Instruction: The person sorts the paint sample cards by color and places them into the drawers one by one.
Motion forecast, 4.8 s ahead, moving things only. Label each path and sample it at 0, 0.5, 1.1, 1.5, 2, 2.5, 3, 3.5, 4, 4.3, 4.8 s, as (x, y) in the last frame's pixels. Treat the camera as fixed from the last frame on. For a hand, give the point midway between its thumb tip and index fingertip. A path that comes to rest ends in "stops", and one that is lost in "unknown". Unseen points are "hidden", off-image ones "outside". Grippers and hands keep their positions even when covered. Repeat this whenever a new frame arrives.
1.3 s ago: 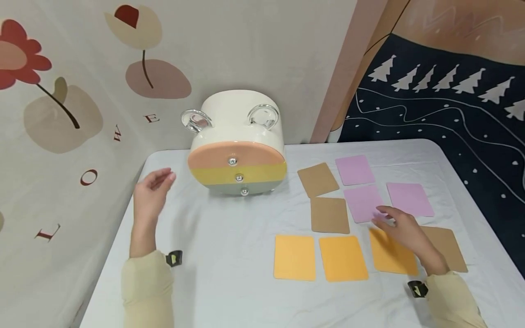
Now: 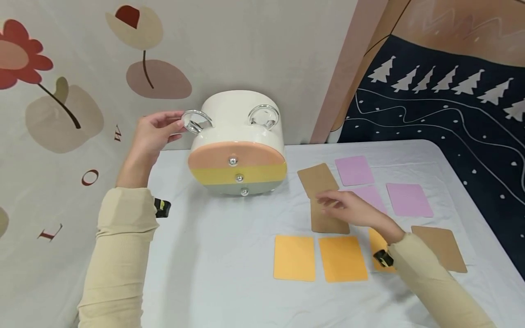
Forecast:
peach drawer with silver knob: (235, 156) (235, 156) (235, 156) (234, 157) (230, 172) (229, 184) stops
right hand: (312, 205) (257, 182) (227, 170) (228, 170) (226, 201) (225, 237) (232, 235) (293, 203) (305, 239) (303, 248) (306, 235)

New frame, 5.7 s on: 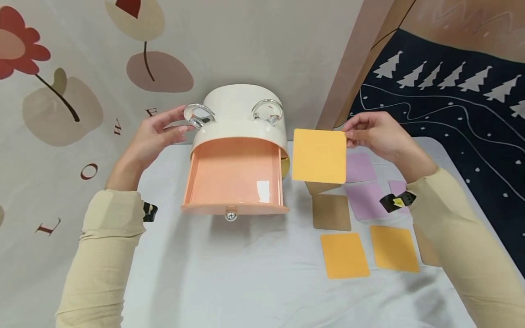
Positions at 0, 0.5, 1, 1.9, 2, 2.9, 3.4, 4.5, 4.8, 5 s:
orange paint sample card: (319, 157) (259, 172) (248, 184) stops
orange paint sample card: (345, 255) (345, 255) (345, 255) (345, 255) (345, 255) (345, 255) (345, 257) (314, 164) (281, 158) (262, 166)
right hand: (336, 133) (274, 145) (269, 156) (339, 222) (343, 228) (348, 244) (350, 242) (331, 139) (298, 134) (277, 141)

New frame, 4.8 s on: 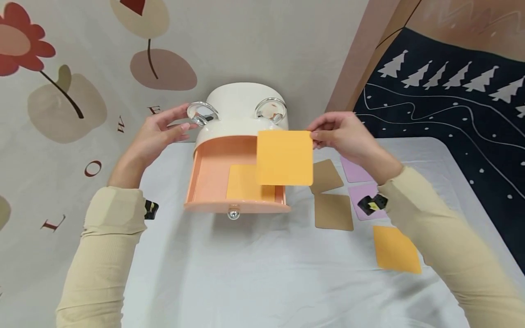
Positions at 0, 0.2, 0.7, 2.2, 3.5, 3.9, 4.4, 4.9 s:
orange paint sample card: (285, 158) (265, 165) (256, 180) (259, 185) stops
orange paint sample card: (397, 250) (397, 250) (397, 250) (397, 250) (396, 249) (381, 216) (331, 172) (271, 164)
right hand: (302, 133) (281, 140) (270, 159) (405, 230) (403, 229) (393, 199) (345, 150) (285, 141)

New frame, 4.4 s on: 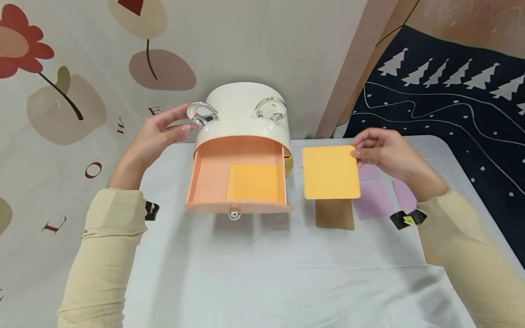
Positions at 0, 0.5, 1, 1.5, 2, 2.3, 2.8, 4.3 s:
peach drawer with silver knob: (238, 179) (238, 179) (238, 179) (238, 179) (238, 179) (238, 178) (237, 171) (241, 150)
orange paint sample card: (331, 172) (271, 164) (242, 179) (242, 183) (242, 183) (242, 183) (242, 183) hidden
right hand: (345, 150) (284, 141) (257, 160) (278, 165) (258, 223) (242, 236) (235, 211) (239, 181)

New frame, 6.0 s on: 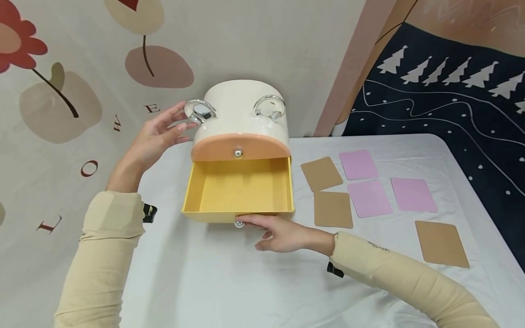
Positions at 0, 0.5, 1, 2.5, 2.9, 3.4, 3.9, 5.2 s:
brown paint sample card: (333, 210) (333, 210) (333, 210) (333, 210) (330, 214) (334, 201) (321, 168) (260, 195)
right hand: (238, 234) (241, 240) (295, 185) (340, 202) (341, 202) (348, 182) (335, 145) (295, 154)

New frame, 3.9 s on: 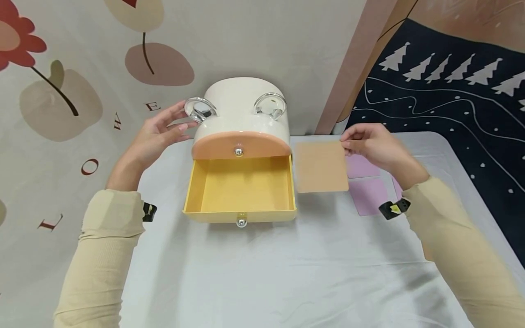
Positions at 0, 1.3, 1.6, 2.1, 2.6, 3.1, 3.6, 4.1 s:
brown paint sample card: (322, 167) (259, 194) stops
brown paint sample card: (322, 171) (322, 171) (322, 171) (322, 171) (322, 171) (318, 176) (324, 176) (330, 159)
right hand: (336, 144) (296, 152) (318, 157) (331, 169) (329, 174) (330, 179) (337, 176) (347, 162)

